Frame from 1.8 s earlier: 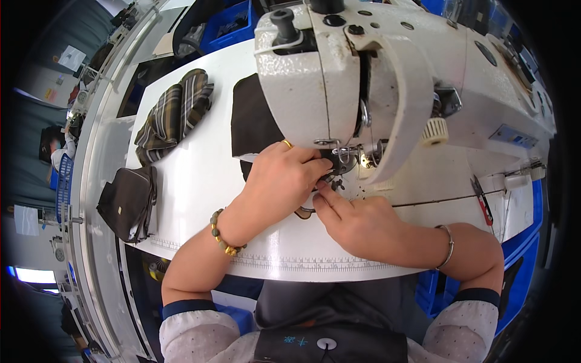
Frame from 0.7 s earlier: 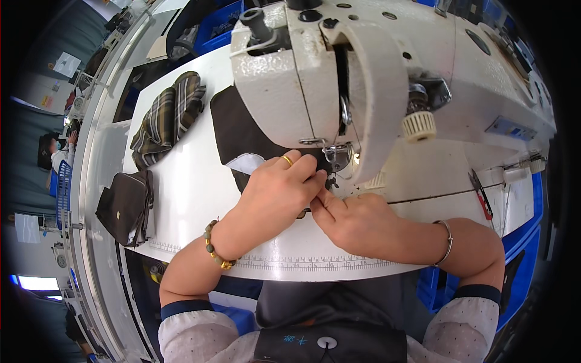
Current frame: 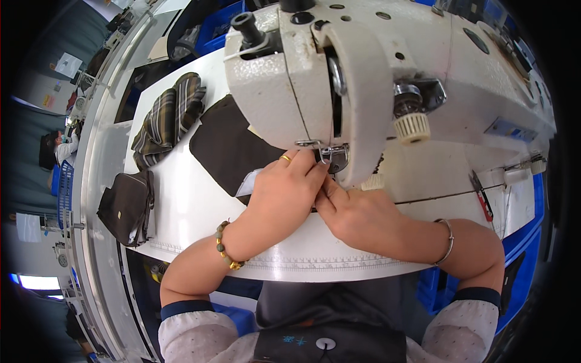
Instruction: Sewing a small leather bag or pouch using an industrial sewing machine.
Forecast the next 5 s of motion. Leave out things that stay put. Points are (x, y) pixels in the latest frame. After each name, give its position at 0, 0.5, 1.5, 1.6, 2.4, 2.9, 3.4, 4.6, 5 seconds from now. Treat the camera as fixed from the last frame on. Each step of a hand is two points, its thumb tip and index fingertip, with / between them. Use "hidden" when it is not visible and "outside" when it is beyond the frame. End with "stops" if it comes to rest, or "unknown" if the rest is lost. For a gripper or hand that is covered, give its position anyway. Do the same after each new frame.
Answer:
dark brown pouch panel with metal tag: (241, 150) (242, 166) (258, 165) (251, 171) (282, 253) (281, 255) (279, 255) (239, 176) (240, 158)
left hand: (311, 189)/(318, 170) (306, 199)/(317, 181) (293, 175)/(293, 154) (290, 178)/(278, 154) (288, 214)/(280, 199) (300, 228)/(294, 213) (299, 225)/(302, 214) (299, 173)/(306, 151) (312, 158)/(309, 154)
right hand: (333, 211)/(326, 196) (329, 223)/(323, 209) (323, 210)/(325, 198) (311, 222)/(325, 198) (324, 226)/(332, 219) (323, 226)/(324, 211) (319, 221)/(327, 220) (335, 192)/(318, 171) (346, 184)/(330, 163)

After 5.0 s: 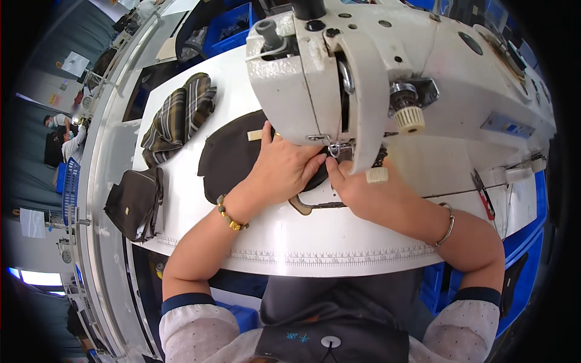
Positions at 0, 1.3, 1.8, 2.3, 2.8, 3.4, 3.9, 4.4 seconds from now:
dark brown pouch panel with metal tag: (250, 156) (251, 156) (280, 195) (287, 204) (289, 197) (289, 166) (273, 140) (265, 133)
left hand: (319, 156)/(317, 153) (315, 172)/(321, 158) (324, 198)/(323, 166) (310, 276)/(315, 262) (310, 258)/(316, 237) (324, 229)/(335, 195) (321, 186)/(327, 172) (319, 171)/(323, 160)
right hand: (351, 182)/(337, 162) (350, 197)/(335, 173) (350, 206)/(340, 187) (360, 221)/(351, 205) (339, 273)/(335, 260) (347, 252)/(343, 237) (348, 246)/(342, 231) (346, 241)/(343, 231)

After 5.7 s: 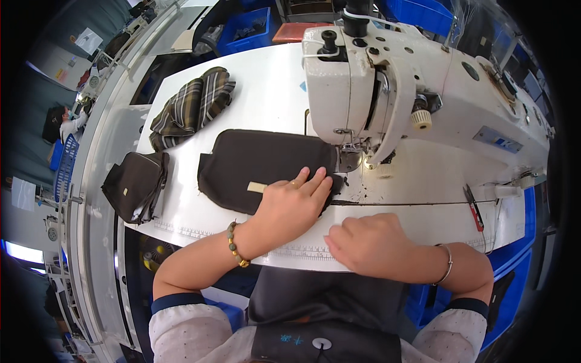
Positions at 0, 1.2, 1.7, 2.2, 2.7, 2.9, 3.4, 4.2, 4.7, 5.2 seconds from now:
dark brown pouch panel with metal tag: (268, 171) (485, 310) hidden hidden hidden hidden hidden hidden hidden hidden
plaid fabric piece: hidden hidden hidden hidden hidden hidden (147, 94) (289, 189) (272, 191) (275, 196)
plaid fabric piece: (215, 93) (215, 93) (215, 93) (203, 95) (199, 101) (197, 102) (143, 82) (249, 166) (190, 86) (195, 106)
left hand: (320, 193)/(324, 180) (287, 244)/(287, 224) (199, 131)/(189, 120) (182, 100)/(186, 104) (196, 94)/(195, 92) (213, 104)/(205, 94) (132, 94)/(141, 83) (224, 143)/(238, 148) (176, 79)/(178, 80) (149, 186)/(144, 181)
right hand: (338, 249)/(350, 248) (477, 327)/(484, 323) (350, 237)/(358, 232) (320, 244)/(329, 236) (318, 247)/(328, 239) (320, 244)/(326, 238) (317, 245)/(327, 238) (321, 210)/(324, 212) (331, 206)/(330, 158) (326, 207)/(324, 204)

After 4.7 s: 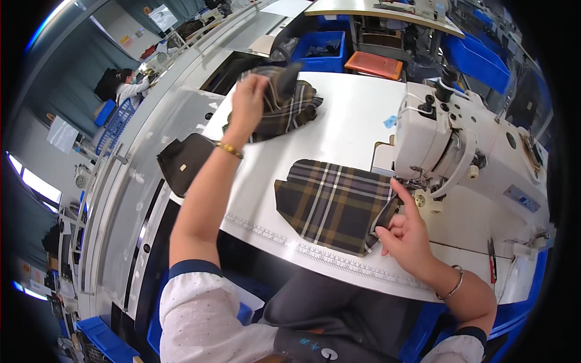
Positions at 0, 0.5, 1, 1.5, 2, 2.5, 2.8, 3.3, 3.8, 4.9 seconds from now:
dark brown fabric panel with metal tag: (186, 162) (186, 162) (191, 161) (261, 171) (325, 224) (322, 258) (324, 263) (339, 257) (341, 260) (345, 267)
plaid fabric piece: (334, 205) (334, 210) (332, 205) (332, 215) (350, 262) (348, 206) (342, 209) (362, 201) (359, 211) hidden
plaid fabric piece: (275, 91) (273, 109) stops
left hand: (265, 80)/(265, 82) (211, 170)/(207, 164) (199, 180)/(199, 177) (291, 195)/(294, 173) (334, 208)/(339, 159) (320, 239)/(322, 230) (316, 249)/(313, 239) (362, 227)/(349, 220) (360, 231)/(336, 225) (369, 233)/(370, 229)
right hand: (380, 230)/(389, 188) (375, 231)/(374, 227) (380, 227)/(371, 215) (371, 236)/(361, 226) (367, 237)/(382, 245) (368, 251)/(382, 253) (369, 245)/(380, 243) (378, 229)/(389, 230) (379, 234)/(391, 237) (372, 238)/(385, 239)

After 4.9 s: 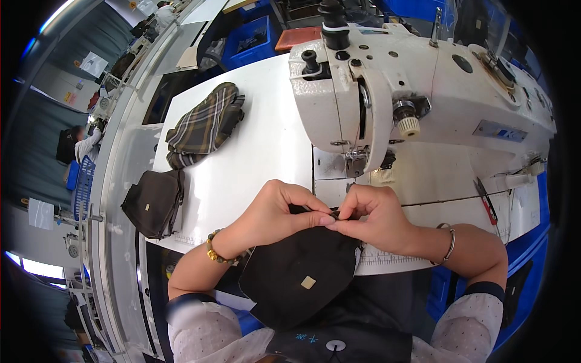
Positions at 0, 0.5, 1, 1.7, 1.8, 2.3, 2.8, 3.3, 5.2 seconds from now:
dark brown fabric panel with metal tag: (301, 270) (301, 271) (291, 262) (297, 264) (290, 261) (273, 193) (276, 179) (272, 171) (273, 160)
plaid fabric piece: hidden hidden hidden hidden hidden (280, 234) (281, 218) (278, 213) hidden
left hand: (326, 222)/(327, 216) (327, 223)/(326, 217) (295, 208)/(292, 207) (298, 205)/(294, 207) (299, 200)/(295, 202) (332, 172)/(330, 169) (326, 155)/(337, 143) (329, 138)/(335, 122) (338, 175)/(340, 167)
right hand: (331, 225)/(347, 222) (330, 227)/(345, 223) (331, 232)/(342, 228) (330, 231)/(333, 215) (329, 235)/(323, 218) (347, 216)/(339, 206) (358, 199)/(346, 177) (366, 197)/(349, 171) (356, 210)/(349, 191)

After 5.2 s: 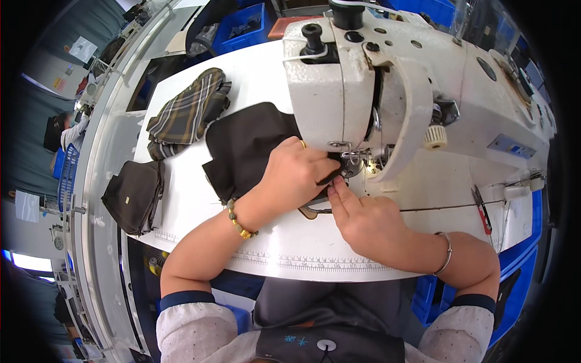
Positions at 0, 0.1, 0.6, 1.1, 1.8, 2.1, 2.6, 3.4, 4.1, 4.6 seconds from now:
dark brown fabric panel with metal tag: (259, 154) (249, 153) (259, 170) (257, 167) (259, 171) (272, 192) (278, 199) (288, 198) (289, 181) (294, 184)
plaid fabric piece: hidden hidden (209, 209) (211, 211) (256, 237) (277, 248) (294, 252) (308, 260) (291, 257) hidden
left hand: (330, 174)/(332, 165) (326, 181)/(332, 169) (324, 192)/(335, 178) (322, 183)/(334, 166) (314, 187)/(332, 164) (307, 201)/(324, 182) (322, 201)/(334, 187) (305, 238)/(327, 203) (321, 212)/(334, 177) (316, 235)/(337, 210)
right hand: (348, 212)/(341, 191) (348, 214)/(338, 190) (348, 219)/(335, 194) (344, 203)/(341, 184) (345, 204)/(341, 185) (324, 231)/(331, 196) (325, 233)/(339, 205) (336, 242)/(337, 228) (341, 233)/(340, 220) (338, 251)/(341, 241)

